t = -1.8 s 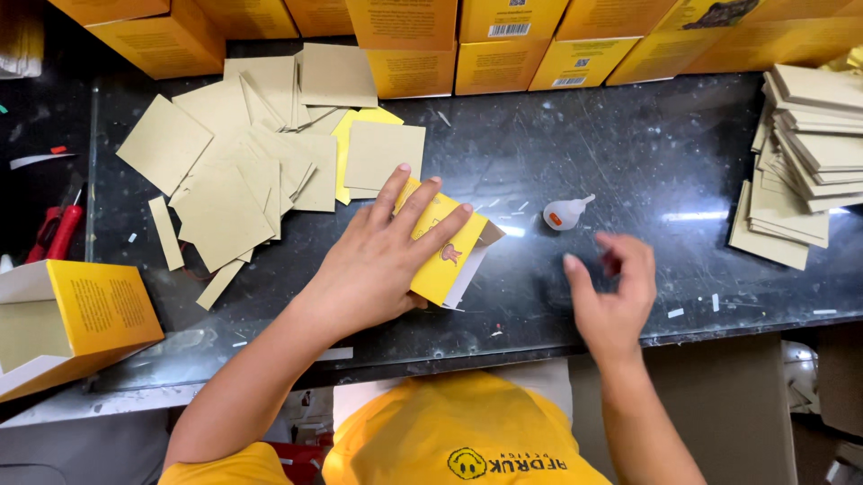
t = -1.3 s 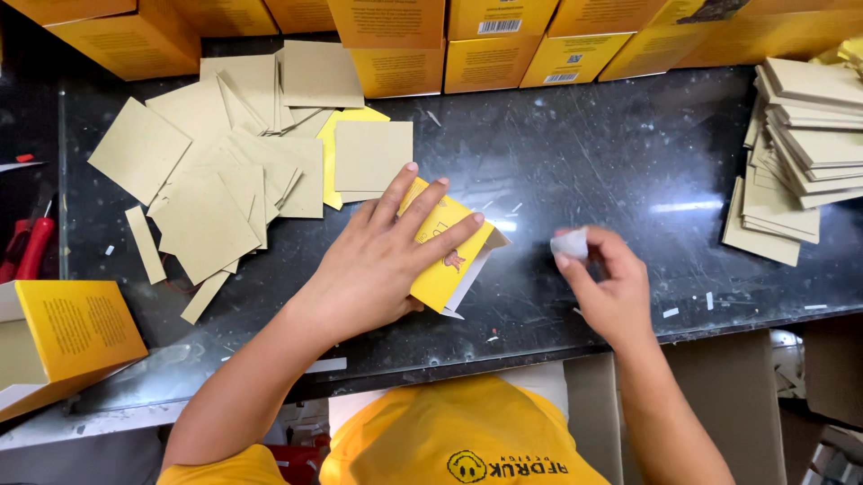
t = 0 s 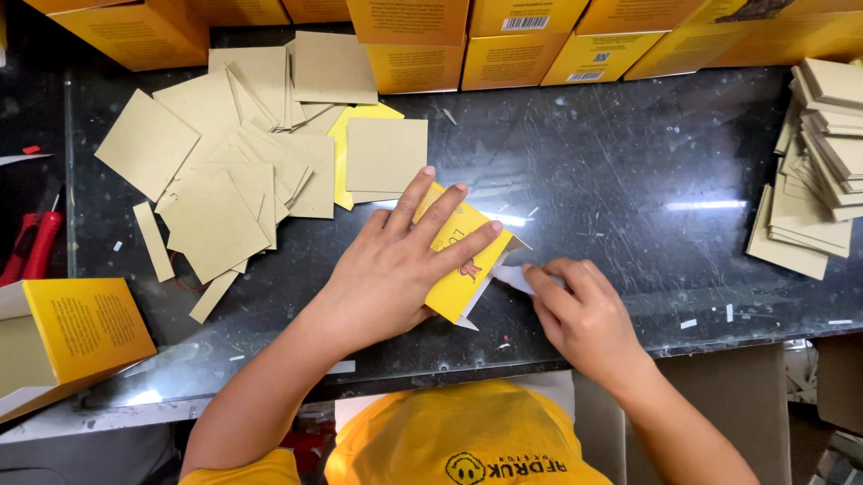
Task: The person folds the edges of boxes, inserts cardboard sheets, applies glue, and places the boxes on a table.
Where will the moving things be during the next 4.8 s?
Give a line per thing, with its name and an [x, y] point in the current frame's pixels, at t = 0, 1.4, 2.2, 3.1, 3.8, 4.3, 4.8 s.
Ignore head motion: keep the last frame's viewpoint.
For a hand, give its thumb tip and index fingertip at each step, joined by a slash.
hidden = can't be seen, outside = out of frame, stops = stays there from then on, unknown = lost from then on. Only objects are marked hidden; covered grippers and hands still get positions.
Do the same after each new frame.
open yellow box: [458, 253] [459, 250] [451, 253] [470, 260] [456, 256] [420, 245] [434, 259]
small white glue bottle: [516, 278] [584, 208] stops
left hand: [417, 286]/[495, 228] [438, 297]/[495, 228] [431, 292]/[491, 227] [469, 333]/[420, 210] [441, 313]/[427, 297] [428, 301]/[379, 256] [416, 341]/[468, 225]
right hand: [539, 286]/[529, 272] [466, 358]/[467, 288] [458, 358]/[469, 282] [514, 347]/[510, 300] [487, 302]/[479, 290] [612, 334]/[611, 317] [791, 209]/outside

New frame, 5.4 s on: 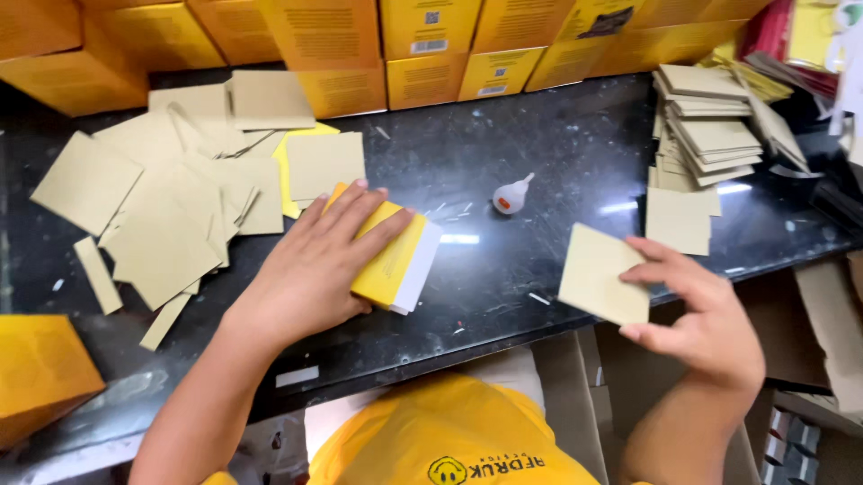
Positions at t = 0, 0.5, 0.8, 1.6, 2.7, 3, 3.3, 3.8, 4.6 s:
open yellow box: [384, 252] [394, 255] [395, 253] [398, 256] stops
small white glue bottle: [510, 197] [510, 197] [510, 197] [510, 197] [510, 197] [510, 197] [514, 198] [484, 275] [461, 268]
square beige cardboard sheet: [605, 276] [448, 296] [431, 319] [432, 304] hidden hidden hidden hidden hidden
left hand: [363, 303]/[405, 215] [368, 311]/[411, 222] [376, 306]/[411, 225] [385, 304]/[413, 224] stops
right hand: [621, 321]/[624, 273] [450, 337]/[459, 293] [449, 347]/[441, 303] [420, 329]/[422, 284] [419, 350]/[424, 298] [509, 258]/[516, 241] [498, 209]/[506, 191] [494, 282]/[487, 259] [459, 269]/[454, 266]

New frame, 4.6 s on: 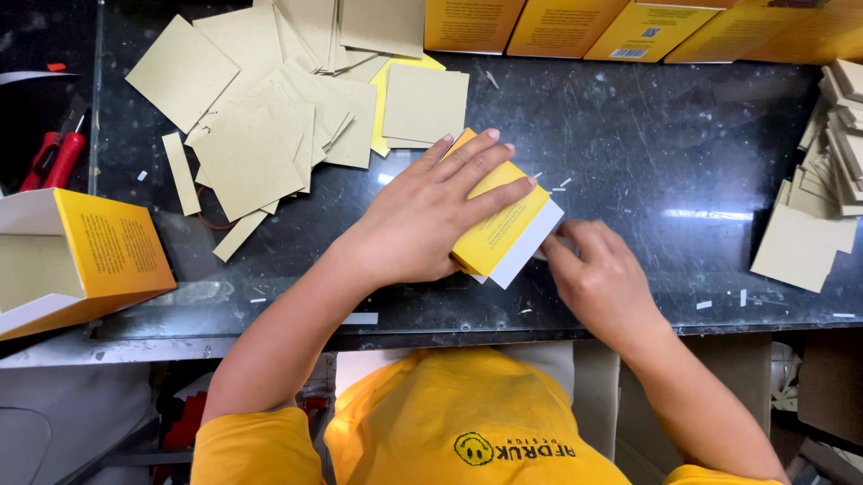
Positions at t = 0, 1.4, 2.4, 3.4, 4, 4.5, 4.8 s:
small white glue bottle: [554, 245] [629, 196] stops
right hand: [551, 245]/[546, 241] [628, 229]/[657, 228] [479, 329]/[493, 266] [477, 325]/[485, 283] [479, 334]/[486, 275] [482, 336]/[487, 252] [486, 351]/[475, 246]

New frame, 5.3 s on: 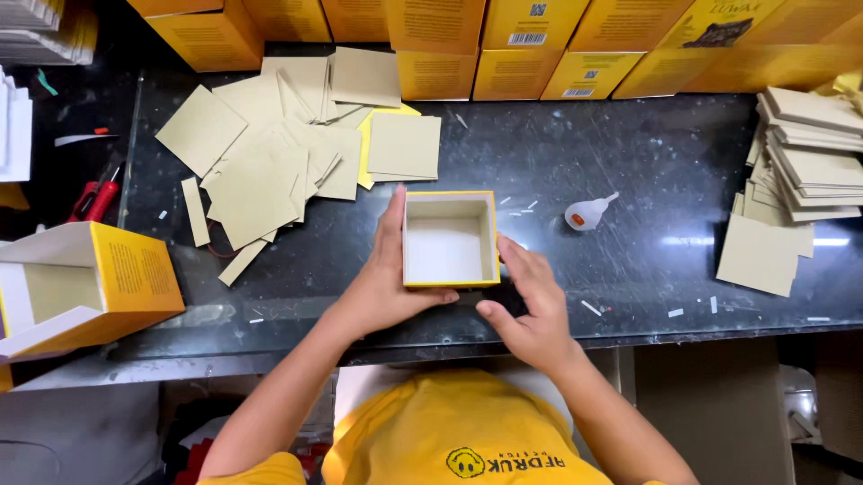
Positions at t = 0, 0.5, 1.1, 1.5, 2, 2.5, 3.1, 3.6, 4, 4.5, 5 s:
open yellow box: [450, 240] [460, 252] [460, 230] [455, 229] [453, 231] [463, 248] [456, 243] [459, 241] [470, 248] stops
square beige cardboard sheet: [758, 255] [758, 255] [758, 255] [758, 255] [758, 255] [762, 253] [697, 263] [502, 298] hidden hidden hidden
left hand: [458, 303]/[398, 182] [466, 342]/[402, 227] [430, 283]/[448, 265] [440, 277]/[437, 280] [448, 296]/[397, 188] [427, 326]/[483, 225] [427, 291]/[479, 207] [428, 295]/[481, 206] [444, 297]/[493, 216] [449, 300]/[492, 216] [453, 291]/[492, 212]
right hand: [481, 308]/[505, 243] [459, 334]/[506, 225] [495, 273]/[501, 257] [499, 257]/[497, 253] [484, 276]/[490, 272] [712, 261]/[789, 252] [660, 267]/[726, 260] [506, 342]/[507, 297] [469, 307]/[476, 288] [476, 312]/[492, 301] [462, 347]/[469, 299]

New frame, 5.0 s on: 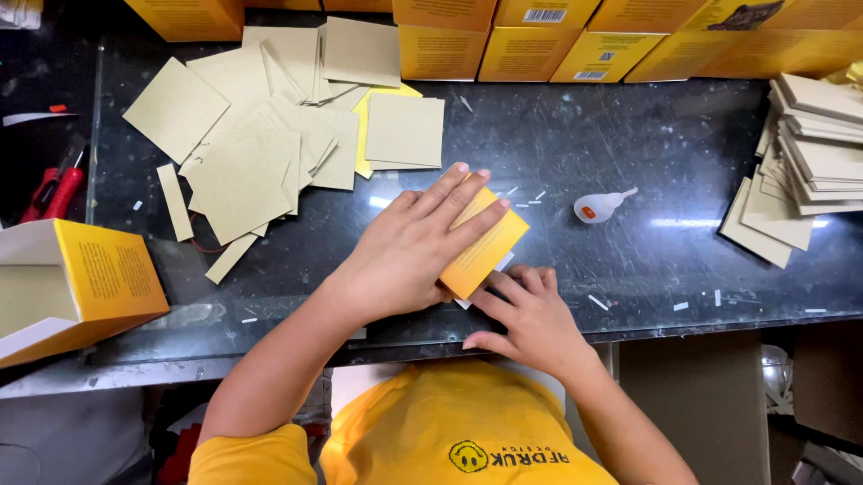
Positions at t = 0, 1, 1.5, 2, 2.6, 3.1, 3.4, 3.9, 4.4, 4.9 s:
open yellow box: [475, 240] [475, 226] [479, 224] [476, 222] [477, 224] [474, 224] [473, 224] [478, 222] [475, 219] [470, 217]
small white glue bottle: [596, 207] [568, 261] [500, 280] [535, 243] [569, 248] [609, 205] stops
right hand: [465, 341]/[471, 292] [570, 269]/[574, 249] [518, 278]/[503, 268] [551, 247]/[543, 236] [572, 258]/[572, 240] [593, 237]/[635, 213] [472, 320]/[482, 277] [463, 345]/[474, 279] [460, 342]/[471, 278] [462, 338]/[470, 274]

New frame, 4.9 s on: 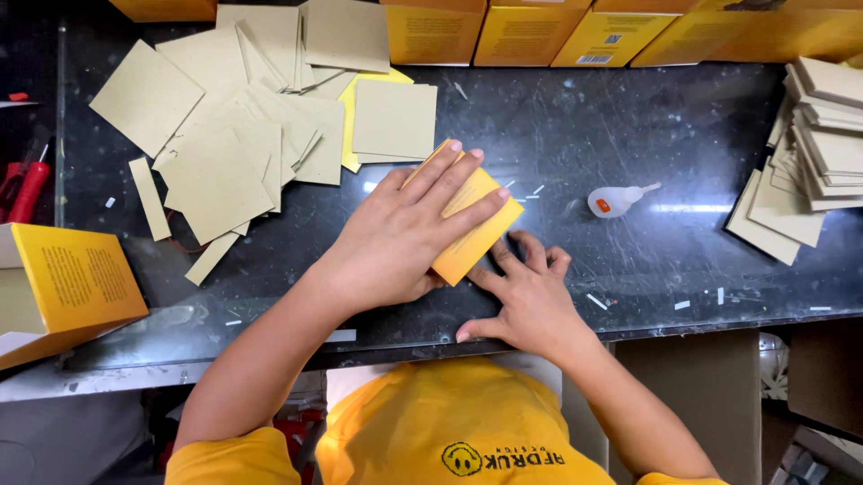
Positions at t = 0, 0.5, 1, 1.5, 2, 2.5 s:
open yellow box: [465, 216] [470, 218] [466, 217] [451, 252] [454, 262] outside
left hand: [441, 278]/[503, 197] [433, 266]/[500, 196] [448, 274]/[504, 195] [436, 325]/[405, 187] [412, 329]/[382, 199] [119, 86]/outside
right hand: [456, 340]/[465, 274] [460, 364]/[456, 285] [464, 332]/[462, 280] [476, 329]/[529, 208] [480, 324]/[518, 219] [474, 281]/[474, 242]

